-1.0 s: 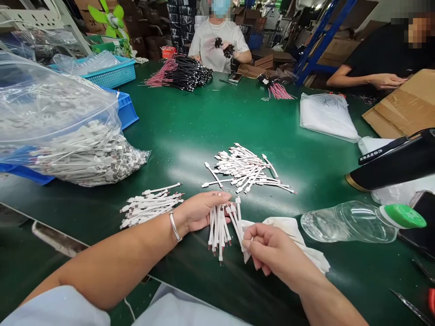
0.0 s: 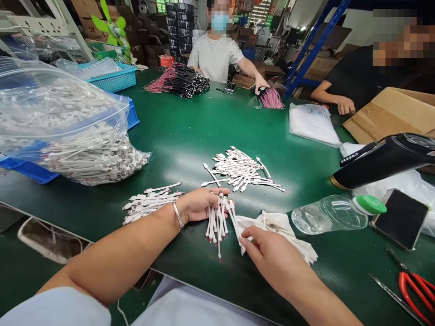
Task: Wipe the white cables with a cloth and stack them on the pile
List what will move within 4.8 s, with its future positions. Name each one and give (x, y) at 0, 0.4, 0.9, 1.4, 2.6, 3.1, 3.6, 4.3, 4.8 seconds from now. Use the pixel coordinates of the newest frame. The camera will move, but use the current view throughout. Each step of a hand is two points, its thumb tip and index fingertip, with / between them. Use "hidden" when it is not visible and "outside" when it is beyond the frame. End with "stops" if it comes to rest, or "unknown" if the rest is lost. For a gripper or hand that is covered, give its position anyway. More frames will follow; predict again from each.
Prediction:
left hand: (220, 209)/(230, 192) (222, 210)/(233, 193) (223, 211)/(233, 193) (225, 186)/(234, 195) (235, 204)/(232, 198) (232, 214)/(232, 198) (232, 213)/(233, 198) (233, 213)/(234, 198) (236, 211)/(232, 197)
right hand: (245, 236)/(242, 244) (232, 233)/(230, 240) (223, 250)/(216, 250) (227, 242)/(217, 234) (234, 232)/(232, 226) (237, 232)/(237, 225) (233, 232)/(236, 226) (235, 233)/(239, 228) (234, 234)/(234, 229)

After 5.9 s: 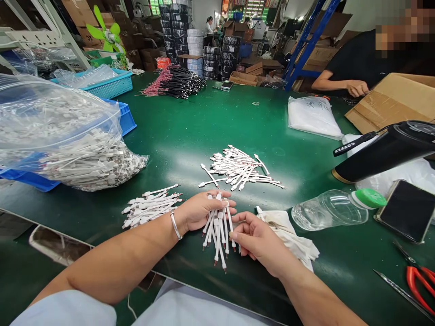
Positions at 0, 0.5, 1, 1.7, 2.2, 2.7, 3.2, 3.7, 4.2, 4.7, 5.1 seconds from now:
bunch of white cables: (219, 228) (220, 229) (210, 240) (216, 254) (220, 265) (172, 216) hidden hidden hidden hidden hidden
single white cable: (262, 216) (262, 216) (262, 216) (262, 216) (262, 216) (262, 216) (262, 216) (263, 235) (263, 232) stops
white cloth: (287, 234) (287, 234) (287, 234) (287, 234) (287, 234) (287, 234) (278, 228) (277, 232) (289, 237) (273, 224) (270, 225)
left hand: (231, 205)/(230, 196) (231, 203)/(230, 197) (230, 193)/(223, 198) (253, 271)/(261, 249) (204, 253)/(203, 259) (181, 230)/(189, 202) (264, 274)/(274, 239) (257, 279)/(271, 246) (257, 286)/(272, 244) stops

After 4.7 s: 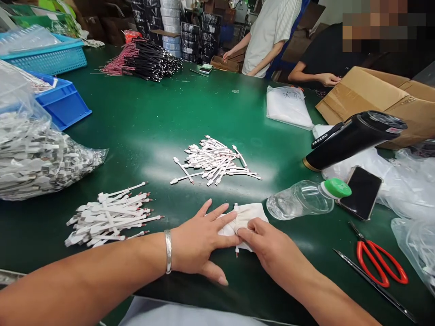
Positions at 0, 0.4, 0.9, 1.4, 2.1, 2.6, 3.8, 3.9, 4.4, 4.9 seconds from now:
single white cable: (237, 228) (238, 228) (240, 228) (242, 228) (242, 225) hidden (247, 235) (248, 226) (248, 206) (245, 215)
white cloth: (247, 220) (244, 221) (244, 219) (248, 222) (249, 217) (243, 221) (248, 231) (246, 229) (244, 230) hidden
right hand: (254, 238)/(237, 235) (250, 226)/(238, 220) (254, 229)/(241, 216) (258, 239)/(239, 231) (248, 236)/(237, 224) (245, 228)/(236, 220) (254, 217)/(239, 212) (255, 217)/(241, 209) (259, 222)/(248, 215) unknown

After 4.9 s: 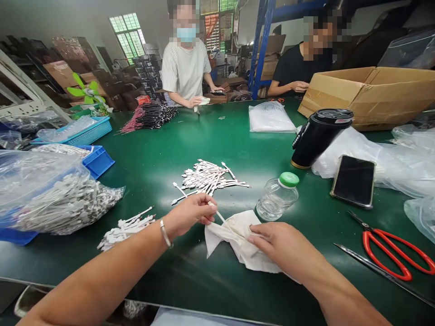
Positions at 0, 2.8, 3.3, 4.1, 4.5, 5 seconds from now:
single white cable: (220, 216) (120, 277) (118, 263) hidden hidden hidden
white cloth: hidden (244, 239) (242, 239) (239, 240) (237, 241) (235, 240)
bunch of white cables: hidden hidden hidden hidden (203, 182) (212, 179)
left hand: (220, 209)/(217, 209) (109, 284)/(116, 290) (137, 249)/(137, 216) (179, 200)/(184, 202) (191, 186)/(194, 190) (215, 189)/(211, 181)

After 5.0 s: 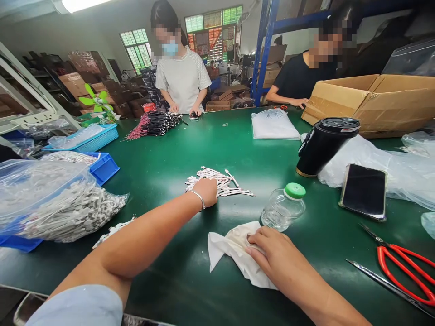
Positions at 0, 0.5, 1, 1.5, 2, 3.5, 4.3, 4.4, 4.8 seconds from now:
white cloth: (239, 252) (240, 252) (236, 251) (261, 249) stops
bunch of white cables: (215, 187) (214, 184) (202, 196) (202, 223) (198, 231) (206, 227) (197, 240) stops
left hand: (218, 197)/(214, 189) (216, 192)/(213, 189) (206, 202)/(209, 205) (203, 233)/(210, 233) (203, 238)/(213, 233) (198, 234)/(194, 236) (197, 232)/(196, 232) (197, 231)/(194, 232) (195, 226)/(193, 227)
right hand: (250, 248)/(248, 250) (249, 244)/(247, 246) (241, 242)/(239, 234) (198, 232)/(199, 208) (199, 238)/(197, 209) (193, 239)/(191, 241) (186, 258)/(188, 259) (186, 260)/(188, 258) (185, 261)/(189, 261)

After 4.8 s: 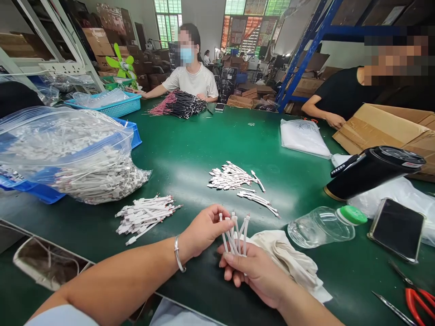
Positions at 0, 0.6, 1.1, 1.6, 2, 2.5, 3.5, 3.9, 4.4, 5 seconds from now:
bunch of white cables: (235, 237) (235, 236) (235, 237) (239, 235) (238, 239) (229, 238) (225, 228) (223, 227) stops
left hand: (239, 221)/(230, 221) (232, 211)/(228, 216) (234, 216)/(224, 217) (237, 229)/(244, 217) (242, 233)/(248, 234) (239, 222)/(240, 230) (228, 214)/(231, 212) (227, 210)/(230, 211) (226, 208)/(229, 210) (221, 202)/(228, 208)
right hand: (224, 254)/(220, 253) (226, 250)/(220, 253) (225, 253)/(220, 254) (231, 245)/(224, 248) (229, 251)/(220, 256) (224, 259)/(219, 266) (235, 231)/(233, 245) (239, 225)/(237, 239) (238, 229)/(237, 244) (234, 234)/(238, 247)

